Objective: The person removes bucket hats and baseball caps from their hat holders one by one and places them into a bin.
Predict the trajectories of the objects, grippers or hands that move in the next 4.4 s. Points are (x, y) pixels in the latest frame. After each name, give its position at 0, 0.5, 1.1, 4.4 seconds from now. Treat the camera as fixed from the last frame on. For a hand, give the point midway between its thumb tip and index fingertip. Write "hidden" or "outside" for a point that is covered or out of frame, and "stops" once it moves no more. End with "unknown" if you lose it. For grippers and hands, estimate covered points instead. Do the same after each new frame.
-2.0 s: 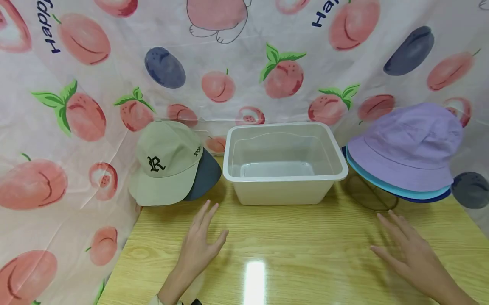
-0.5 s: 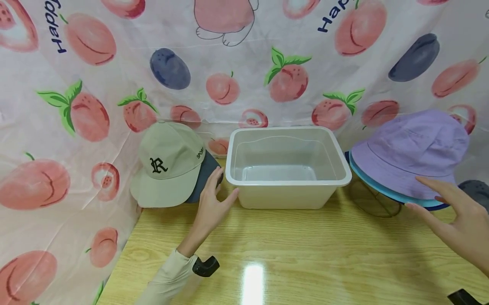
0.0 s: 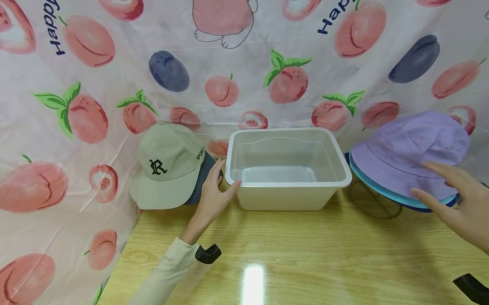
right hand: (416, 174) (423, 157) (428, 137) unknown

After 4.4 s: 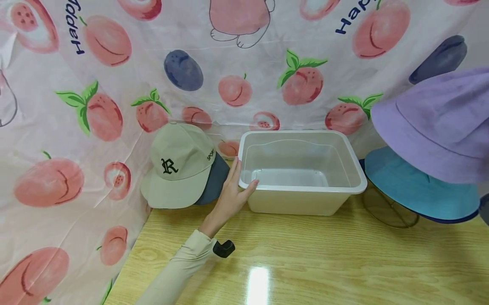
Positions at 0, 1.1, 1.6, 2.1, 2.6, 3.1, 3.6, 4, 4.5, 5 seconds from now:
purple bucket hat: hidden hidden (377, 119) (349, 131) (326, 144) (312, 150) (305, 149) (299, 155) (299, 160) (293, 165)

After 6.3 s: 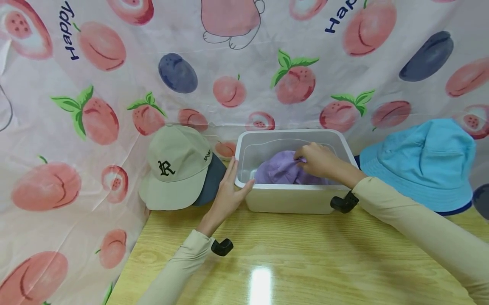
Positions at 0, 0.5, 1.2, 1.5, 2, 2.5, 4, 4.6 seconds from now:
right hand: (297, 162) (302, 155) (316, 146) (320, 143) (335, 138) (349, 137) (402, 127) (421, 129)

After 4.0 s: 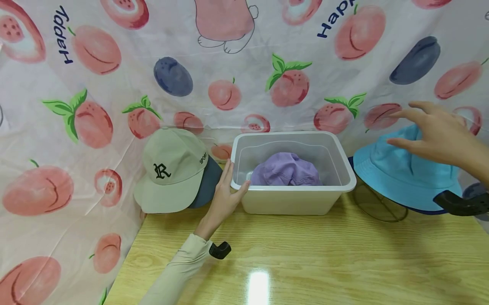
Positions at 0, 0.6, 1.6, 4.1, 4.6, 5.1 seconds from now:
light blue bucket hat: (407, 172) (407, 172) (409, 168) hidden hidden (405, 122)
right hand: (392, 128) (410, 131) (432, 128) unknown

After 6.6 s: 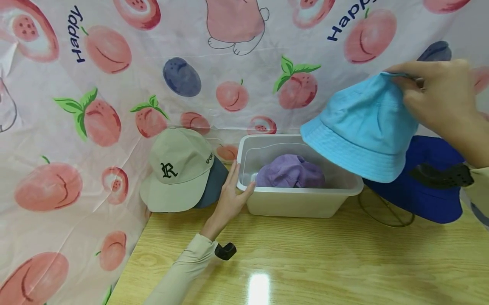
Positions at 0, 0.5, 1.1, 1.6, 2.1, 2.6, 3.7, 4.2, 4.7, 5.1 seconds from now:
light blue bucket hat: (365, 128) (352, 133) (333, 137) (323, 142) (310, 147) (302, 150) (288, 167) (283, 174) (295, 173) (295, 173)
right hand: (397, 71) (378, 79) (354, 86) (340, 95) (325, 106) (318, 110) (300, 145) (290, 162) (294, 161) (302, 158)

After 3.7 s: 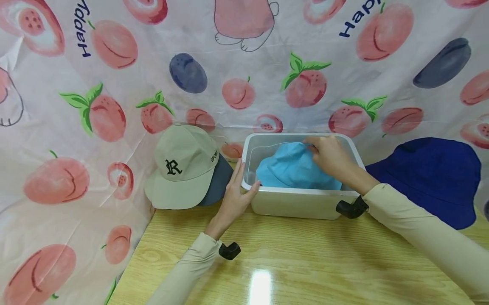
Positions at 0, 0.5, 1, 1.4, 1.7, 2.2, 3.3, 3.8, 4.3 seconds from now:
light blue bucket hat: (294, 168) (289, 175) (302, 175) stops
right hand: (307, 145) (296, 162) (301, 162) (309, 158) (320, 152) (340, 144) (384, 139) (403, 137) (426, 141)

